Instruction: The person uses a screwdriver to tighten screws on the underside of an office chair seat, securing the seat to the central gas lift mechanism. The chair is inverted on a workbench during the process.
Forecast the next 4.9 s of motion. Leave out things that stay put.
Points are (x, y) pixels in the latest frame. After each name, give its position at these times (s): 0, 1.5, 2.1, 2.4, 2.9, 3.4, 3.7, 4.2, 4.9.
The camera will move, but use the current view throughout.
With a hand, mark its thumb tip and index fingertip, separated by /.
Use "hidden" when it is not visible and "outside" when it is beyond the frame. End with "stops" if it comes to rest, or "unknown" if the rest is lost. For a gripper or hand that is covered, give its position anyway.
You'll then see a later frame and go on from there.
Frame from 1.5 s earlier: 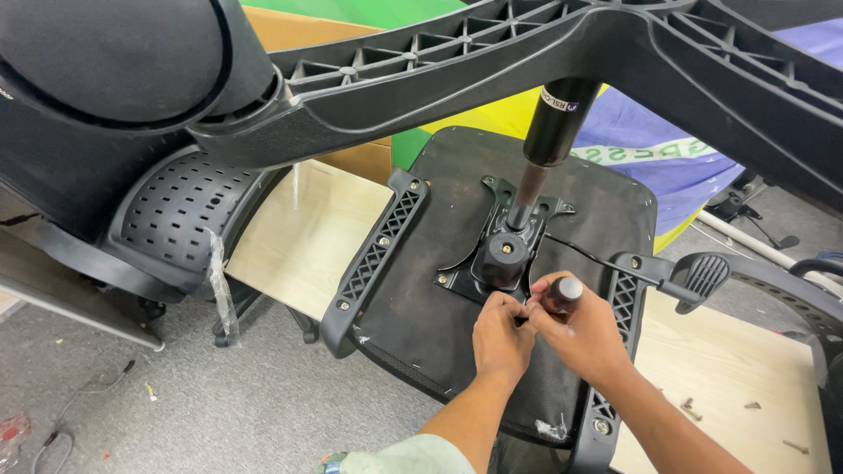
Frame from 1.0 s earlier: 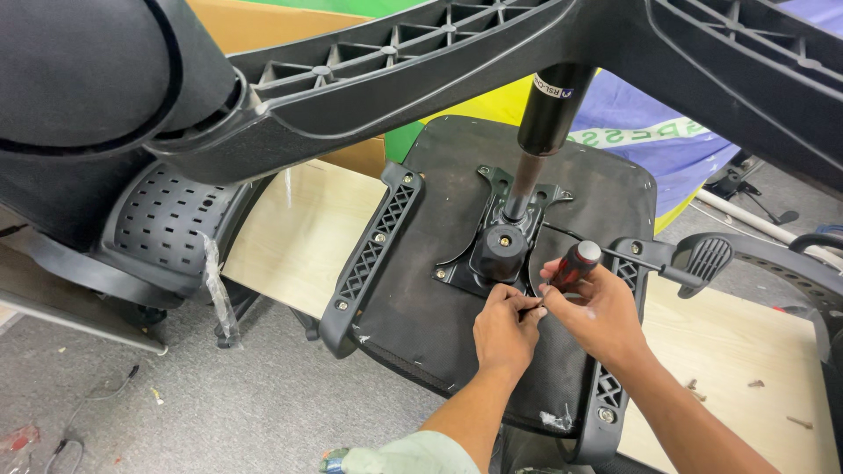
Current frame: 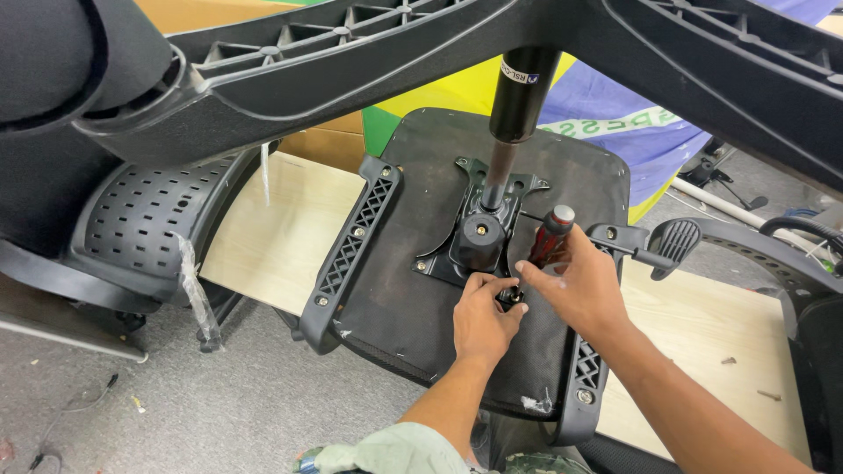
red and black screwdriver: (545, 242) (553, 246) (558, 255) (554, 247) (544, 247) (556, 244) (556, 241) (551, 243) (549, 258)
right hand: (525, 269)/(544, 239) (538, 274)/(544, 242) (526, 269)/(544, 255) (545, 277)/(545, 233) (539, 267)/(550, 241) (541, 265)/(568, 232) (546, 248)/(563, 215) (542, 249)/(559, 224) (565, 271)/(554, 249)

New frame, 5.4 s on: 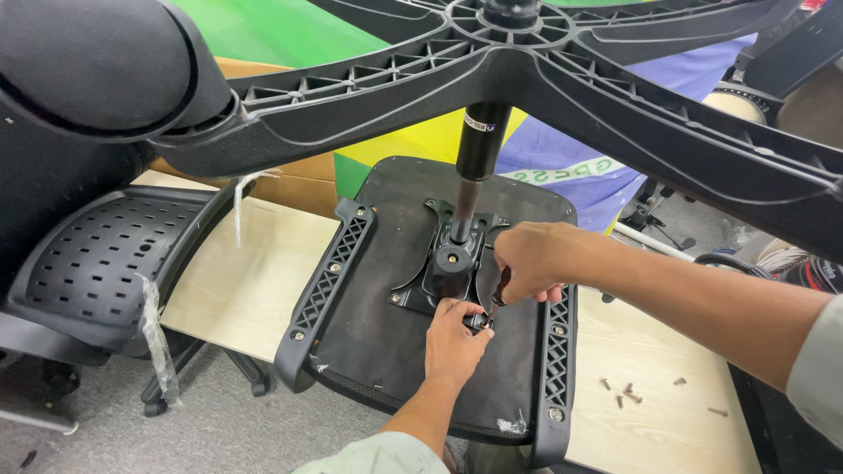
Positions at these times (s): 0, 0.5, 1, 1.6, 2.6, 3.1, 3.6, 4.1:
red and black screwdriver: (503, 288) (489, 289) (488, 301) (505, 297) (501, 304) (507, 301) (506, 306) (506, 309)
left hand: (490, 334)/(481, 315) (488, 333)/(481, 317) (462, 307)/(426, 290) (462, 307)/(426, 276) stops
right hand: (512, 298)/(523, 287) (503, 290)/(507, 281) (512, 296)/(503, 295) (517, 302)/(528, 285) (524, 299)/(519, 297) (511, 306)/(519, 297) (524, 311)/(535, 298) (512, 307)/(522, 294)

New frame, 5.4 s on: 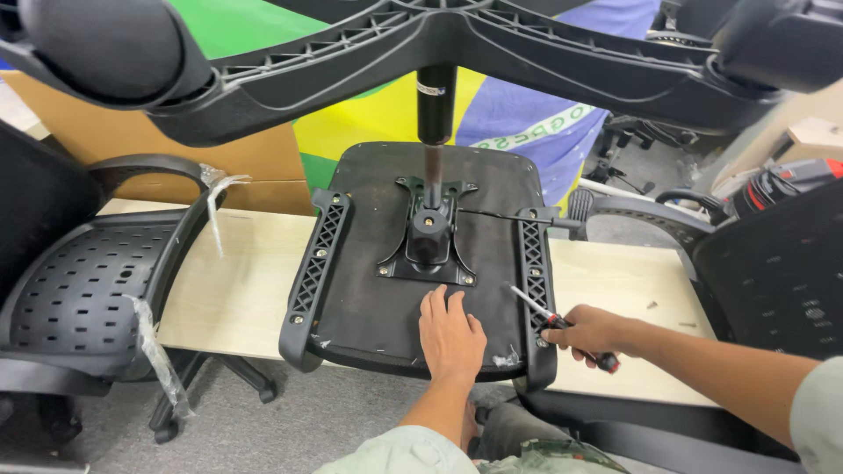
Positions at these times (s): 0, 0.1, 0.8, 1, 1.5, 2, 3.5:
red and black screwdriver: (569, 329) (581, 351) (638, 424) (657, 424) (674, 416) (659, 362) (664, 338)
short metal screw: (615, 328) (615, 328) (615, 328) (615, 328) (615, 328) (615, 328) (657, 310)
left hand: (470, 317)/(457, 294) (478, 320)/(460, 294) (547, 338)/(506, 299) (553, 345)/(516, 301) (560, 350)/(532, 303) (552, 360)/(529, 305) (544, 366)/(523, 311)
right hand: (542, 331)/(558, 350) (547, 335)/(573, 372) (627, 417)/(635, 434) (645, 414)/(652, 430) (663, 404)/(670, 416) (652, 364)/(660, 371) (657, 338)/(654, 346)

